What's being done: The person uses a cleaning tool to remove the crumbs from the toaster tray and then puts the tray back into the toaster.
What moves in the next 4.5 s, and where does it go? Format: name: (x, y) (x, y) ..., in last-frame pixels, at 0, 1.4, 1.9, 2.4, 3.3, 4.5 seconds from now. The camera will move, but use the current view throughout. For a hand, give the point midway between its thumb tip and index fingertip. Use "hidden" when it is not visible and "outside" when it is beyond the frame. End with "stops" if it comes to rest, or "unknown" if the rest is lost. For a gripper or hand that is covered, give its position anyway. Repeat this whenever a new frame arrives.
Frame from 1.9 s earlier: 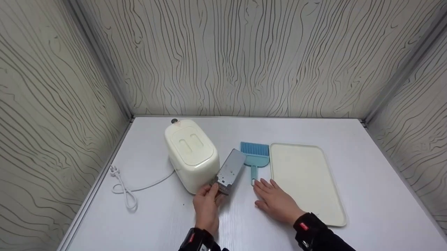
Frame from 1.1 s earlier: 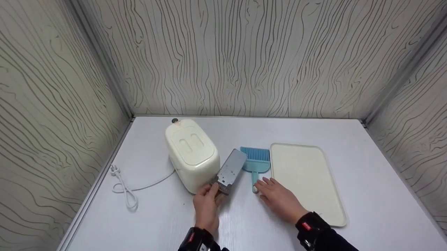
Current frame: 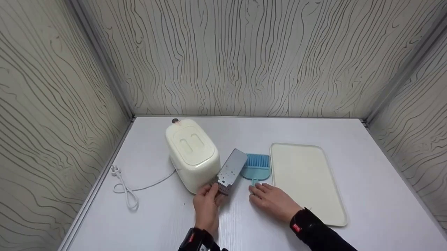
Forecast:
blue hand brush: (256, 172) (256, 178) (256, 180) (253, 182) (255, 175) (273, 163)
right hand: (263, 202) (257, 204) (262, 200) (262, 188) (263, 178) (282, 160)

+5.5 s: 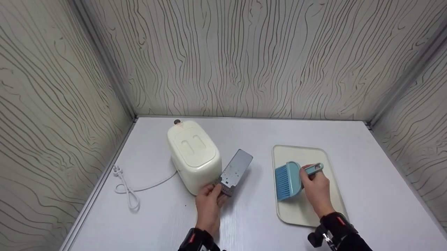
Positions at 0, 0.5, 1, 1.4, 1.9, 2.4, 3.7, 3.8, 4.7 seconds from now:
metal crumb tray: (236, 170) (237, 172) (237, 172) (239, 175) (243, 178) (249, 186) stops
blue hand brush: (292, 178) (276, 179) (263, 183) (278, 168) (281, 150) (255, 158) (267, 161) (269, 160) (272, 157)
cream plastic tray: (307, 185) (291, 186) (278, 186) stops
left hand: (225, 190) (227, 191) (228, 191) (228, 192) (233, 190) stops
right hand: (307, 176) (290, 177) (275, 179) (293, 166) (299, 151) (272, 155) (279, 157) (281, 156) (285, 154)

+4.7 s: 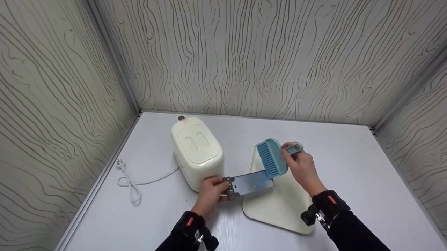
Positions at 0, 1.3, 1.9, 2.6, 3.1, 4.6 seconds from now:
metal crumb tray: (250, 184) (255, 190) (234, 189) (246, 186) (251, 184) (246, 188)
blue hand brush: (275, 157) (253, 167) (252, 171) (266, 169) (279, 168) (265, 166)
right hand: (288, 155) (268, 161) (267, 164) (280, 163) (291, 162) (282, 159)

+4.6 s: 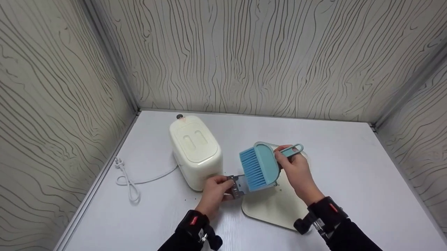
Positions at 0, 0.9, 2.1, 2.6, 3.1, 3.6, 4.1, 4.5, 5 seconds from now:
metal crumb tray: (245, 186) (237, 188) (255, 183) stops
blue hand brush: (264, 165) (262, 176) (290, 174) (291, 173) (295, 169) (292, 164) (287, 169) (290, 177) (293, 178)
right hand: (281, 158) (277, 168) (303, 168) (304, 167) (310, 165) (307, 165) (305, 170) (309, 175) (312, 175)

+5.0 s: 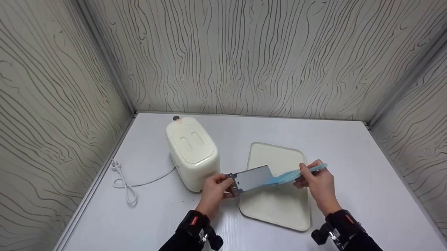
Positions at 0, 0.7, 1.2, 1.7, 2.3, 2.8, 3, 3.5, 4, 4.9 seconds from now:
metal crumb tray: (251, 179) (252, 178) (252, 180) (258, 185) (261, 189) (259, 190) (257, 188) stops
blue hand brush: (289, 176) (294, 175) (295, 166) (273, 157) (258, 164) (269, 165) (275, 165) (284, 164) (285, 164) (276, 159)
right hand: (308, 174) (313, 172) (312, 163) (290, 154) (275, 158) (283, 159) (289, 158) (296, 160) (295, 161) (291, 155)

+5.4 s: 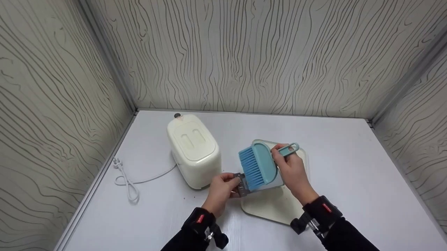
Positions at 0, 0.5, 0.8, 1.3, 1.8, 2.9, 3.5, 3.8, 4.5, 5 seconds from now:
metal crumb tray: (261, 187) (242, 187) (242, 186) (251, 182) (256, 180) (253, 182) (238, 185) (238, 184) (248, 178) (252, 178)
blue hand brush: (263, 164) (261, 167) (263, 167) (271, 166) (283, 166) (275, 165) (260, 174) (262, 173) (273, 172) (281, 170)
right hand: (278, 156) (277, 160) (278, 160) (285, 159) (296, 160) (291, 160) (276, 167) (277, 167) (288, 165) (296, 164)

